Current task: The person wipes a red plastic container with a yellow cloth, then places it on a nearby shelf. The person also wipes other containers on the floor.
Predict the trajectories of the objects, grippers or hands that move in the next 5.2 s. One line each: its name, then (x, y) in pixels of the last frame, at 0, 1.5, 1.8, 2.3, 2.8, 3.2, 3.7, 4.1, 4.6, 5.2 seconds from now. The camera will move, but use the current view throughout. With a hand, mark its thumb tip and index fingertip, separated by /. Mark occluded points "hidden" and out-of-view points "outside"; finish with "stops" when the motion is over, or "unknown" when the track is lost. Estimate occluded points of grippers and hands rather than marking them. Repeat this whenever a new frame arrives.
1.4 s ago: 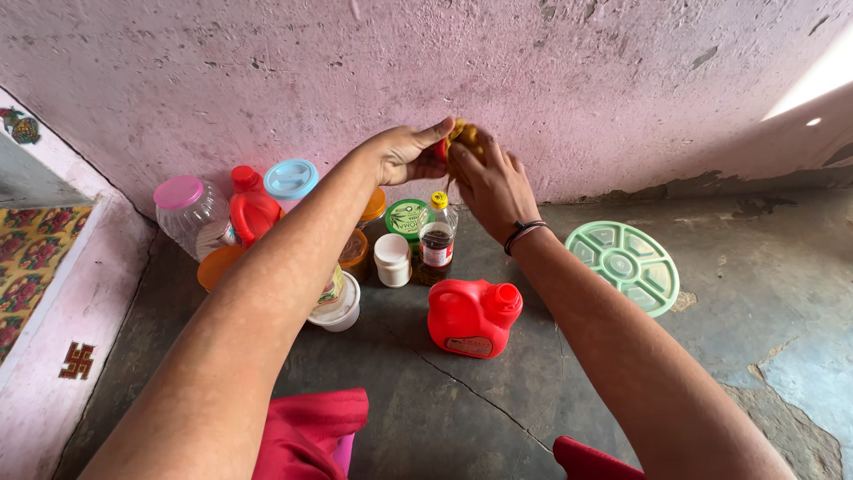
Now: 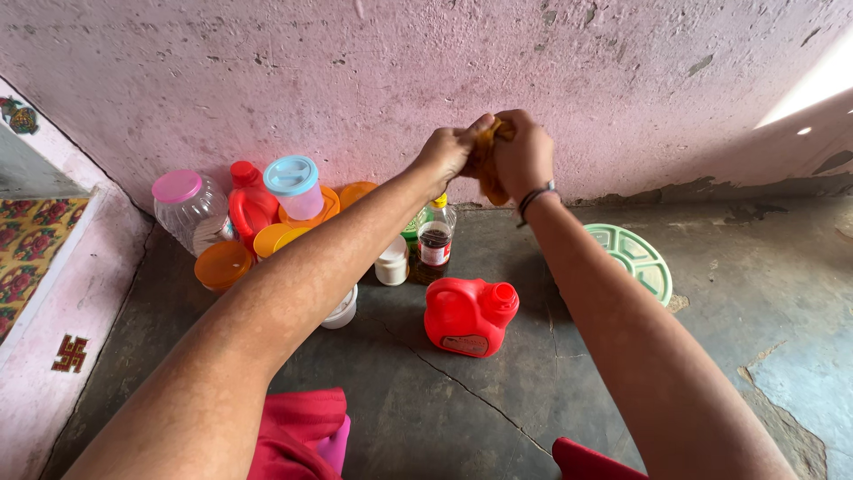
red screw cap: hidden (489, 188) (505, 193) (513, 247) (493, 301) (492, 298) (495, 298) (535, 290) (533, 302) (519, 298)
yellow cloth: (489, 160) (564, 218) (544, 229) (552, 277) (540, 298) (532, 313) (546, 318) (556, 321) (547, 342) (547, 345)
left hand: (491, 118)/(483, 151) (480, 170)/(492, 190) (504, 179)/(528, 181) (490, 248)/(480, 251) (448, 307)/(443, 292) (448, 306)/(442, 291) (447, 300)/(446, 289) (510, 298)/(500, 294) (498, 298)/(499, 287) (477, 288)/(488, 277)
right hand: (499, 135)/(500, 119) (545, 191)/(534, 176) (517, 195)/(504, 183) (506, 263)/(501, 246) (500, 309)/(484, 296) (496, 311)/(483, 287) (495, 313)/(501, 298) (528, 288)/(551, 292) (526, 315)/(542, 305) (514, 317)/(521, 294)

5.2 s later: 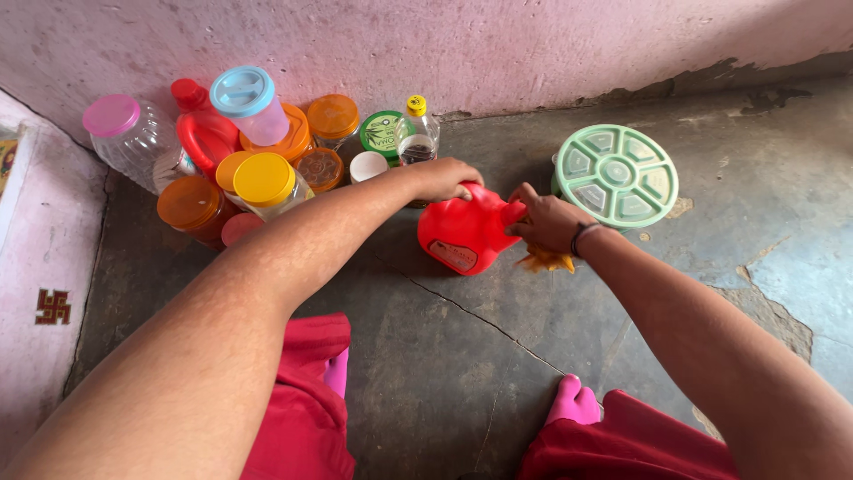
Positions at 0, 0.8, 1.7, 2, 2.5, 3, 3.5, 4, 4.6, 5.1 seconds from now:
red plastic jug with label: (467, 231) (445, 232) (497, 145) (535, 5) outside outside outside outside outside outside
red screw cap: (516, 211) hidden (500, 10) outside outside outside outside outside outside outside
yellow cloth: (546, 259) hidden (585, 191) (518, 171) (510, 68) (393, 31) (222, 46) (51, 105) outside outside
left hand: (470, 203)/(481, 190) (437, 210)/(439, 202) (451, 73)/(459, 98) outside outside outside outside outside outside outside
right hand: (511, 231)/(519, 205) (471, 197)/(482, 193) (581, 177)/(562, 153) (502, 139)/(484, 124) (536, 39)/(518, 32) outside outside outside outside outside

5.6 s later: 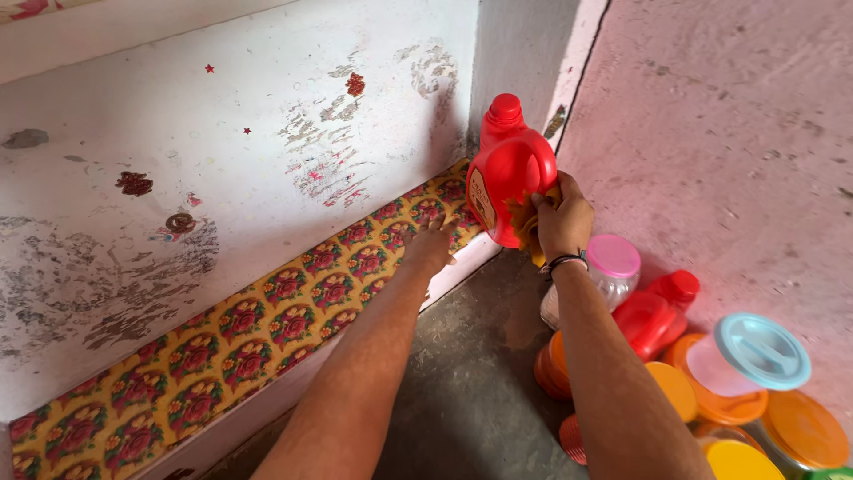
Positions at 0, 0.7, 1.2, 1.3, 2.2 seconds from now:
red plastic jug with label: (509, 179) (476, 144) (463, 139) (466, 133) (466, 133)
red screw cap: (505, 105) (464, 75) (446, 71) stops
yellow cloth: (528, 224) (503, 172) (492, 183) (496, 192) (510, 240)
left hand: (451, 265)/(455, 218) (437, 249)/(451, 233) (434, 249)/(448, 230) (435, 246)/(448, 228) (465, 196)/(459, 174)
right hand: (537, 196)/(552, 175) (506, 145)/(519, 126) (497, 152)/(505, 131) (504, 165)/(511, 147) (521, 220)/(528, 204)

